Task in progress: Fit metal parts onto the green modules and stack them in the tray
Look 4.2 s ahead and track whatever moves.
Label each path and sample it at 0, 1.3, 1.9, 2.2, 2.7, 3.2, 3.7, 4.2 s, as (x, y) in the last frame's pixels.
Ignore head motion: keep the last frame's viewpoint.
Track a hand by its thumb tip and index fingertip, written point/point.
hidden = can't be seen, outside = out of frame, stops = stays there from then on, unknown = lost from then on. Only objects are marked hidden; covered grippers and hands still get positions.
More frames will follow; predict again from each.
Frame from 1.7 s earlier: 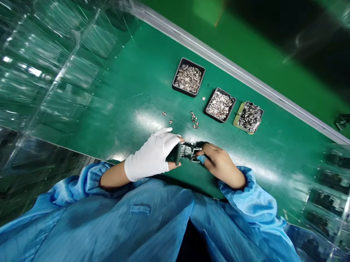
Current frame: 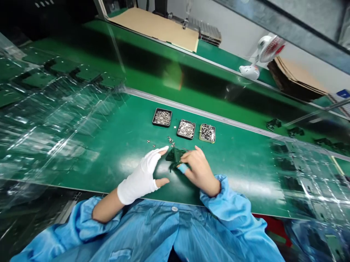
green plastic module: (175, 157) (174, 172) (174, 172) (174, 172) (174, 172) (171, 169) stops
left hand: (172, 178)/(169, 151) (185, 157)/(184, 156) (175, 152)/(176, 155) (176, 157)/(178, 159) (174, 160)/(169, 170) (170, 163)/(176, 157) stops
right hand: (178, 166)/(177, 165) (194, 157)/(194, 156) (208, 149)/(202, 144) (188, 159)/(185, 155) (177, 162)/(173, 161) (176, 160)/(175, 162) (177, 163)/(175, 163) (178, 164)/(175, 165)

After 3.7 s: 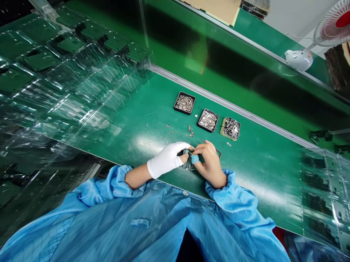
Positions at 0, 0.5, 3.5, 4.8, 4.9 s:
small silver metal part: (173, 132) (173, 132) hidden (197, 174) (208, 171)
right hand: (195, 155)/(193, 155) (195, 156)/(193, 156) (220, 151)/(221, 135) (201, 172)/(200, 173) (210, 167)/(210, 170)

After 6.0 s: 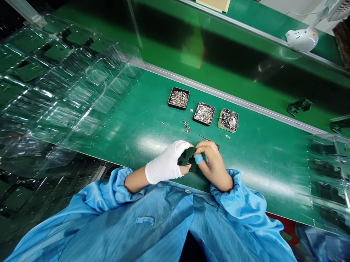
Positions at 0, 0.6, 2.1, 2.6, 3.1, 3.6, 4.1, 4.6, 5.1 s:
green plastic module: (188, 158) (188, 155) (179, 145) (179, 145) (179, 145) (182, 151) (181, 152) (182, 156) (181, 149)
left hand: (188, 163)/(194, 150) (192, 151)/(195, 147) (175, 137)/(176, 129) (190, 148)/(186, 157) (189, 168)/(185, 161) (184, 154)/(189, 141) (186, 158)/(187, 142) (180, 147)/(181, 148) (181, 157)/(180, 143)
right hand: (198, 154)/(195, 155) (196, 154)/(195, 154) (211, 115)/(204, 112) (186, 151)/(185, 152) (189, 163)/(190, 167) (194, 148)/(191, 150) (195, 149)/(189, 147) (193, 152)/(187, 152) (206, 141)/(204, 141)

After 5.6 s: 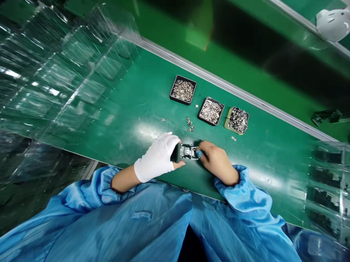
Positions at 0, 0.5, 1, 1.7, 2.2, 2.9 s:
green plastic module: (184, 152) (184, 153) (190, 156) (192, 158) (185, 156) (189, 155)
thin L-shaped metal tool: (197, 148) (197, 148) (223, 153) stops
left hand: (182, 161)/(180, 145) (183, 162)/(181, 145) (185, 163)/(189, 140) (194, 170)/(191, 167) (185, 148)/(190, 141) (188, 146)/(190, 138)
right hand: (202, 154)/(196, 153) (204, 157)/(197, 155) (196, 167)/(192, 164) (202, 169)/(198, 165) (196, 150)/(192, 150) (193, 147)/(194, 141)

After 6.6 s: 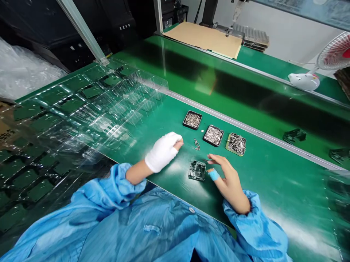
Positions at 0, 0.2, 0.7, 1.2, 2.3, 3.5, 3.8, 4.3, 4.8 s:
green plastic module: (197, 171) (197, 171) (197, 171) (195, 171) (197, 171) (192, 163) stops
small silver metal part: hidden (196, 166) (202, 180) (200, 172) hidden hidden hidden hidden hidden
left hand: (180, 142)/(180, 146) (194, 164)/(193, 169) (199, 184)/(197, 175) (194, 177)/(200, 163) (196, 169)/(199, 164) (185, 152)/(188, 151) (198, 157)/(197, 159) (201, 164)/(197, 168) (195, 175)/(188, 179)
right hand: (209, 169)/(206, 155) (198, 172)/(197, 169) (204, 179)/(203, 181) (203, 174)/(200, 174) (202, 170)/(200, 171) (215, 136)/(214, 137) (199, 158)/(199, 160) (200, 165)/(199, 168) (194, 176)/(196, 178)

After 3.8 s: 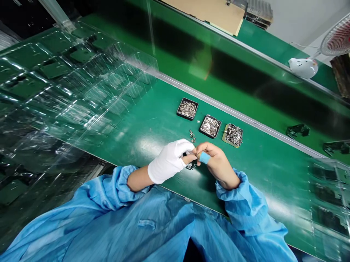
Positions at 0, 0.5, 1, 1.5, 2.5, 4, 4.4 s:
green plastic module: (190, 164) (190, 164) (190, 164) (189, 159) (188, 166) (186, 155) (186, 155)
thin L-shaped metal tool: (213, 157) (213, 157) (213, 157) (213, 157) (213, 157) (197, 149) (198, 151)
left hand: (196, 153)/(194, 154) (199, 162)/(194, 165) (192, 174)/(185, 175) (192, 166)/(191, 144) (186, 159)/(188, 159) (178, 165)/(184, 149) (178, 164)/(183, 149)
right hand: (196, 154)/(197, 155) (198, 162)/(197, 165) (191, 174)/(193, 175) (205, 159)/(203, 161) (197, 163)/(190, 161) (200, 158)/(195, 158) (203, 161)/(196, 160)

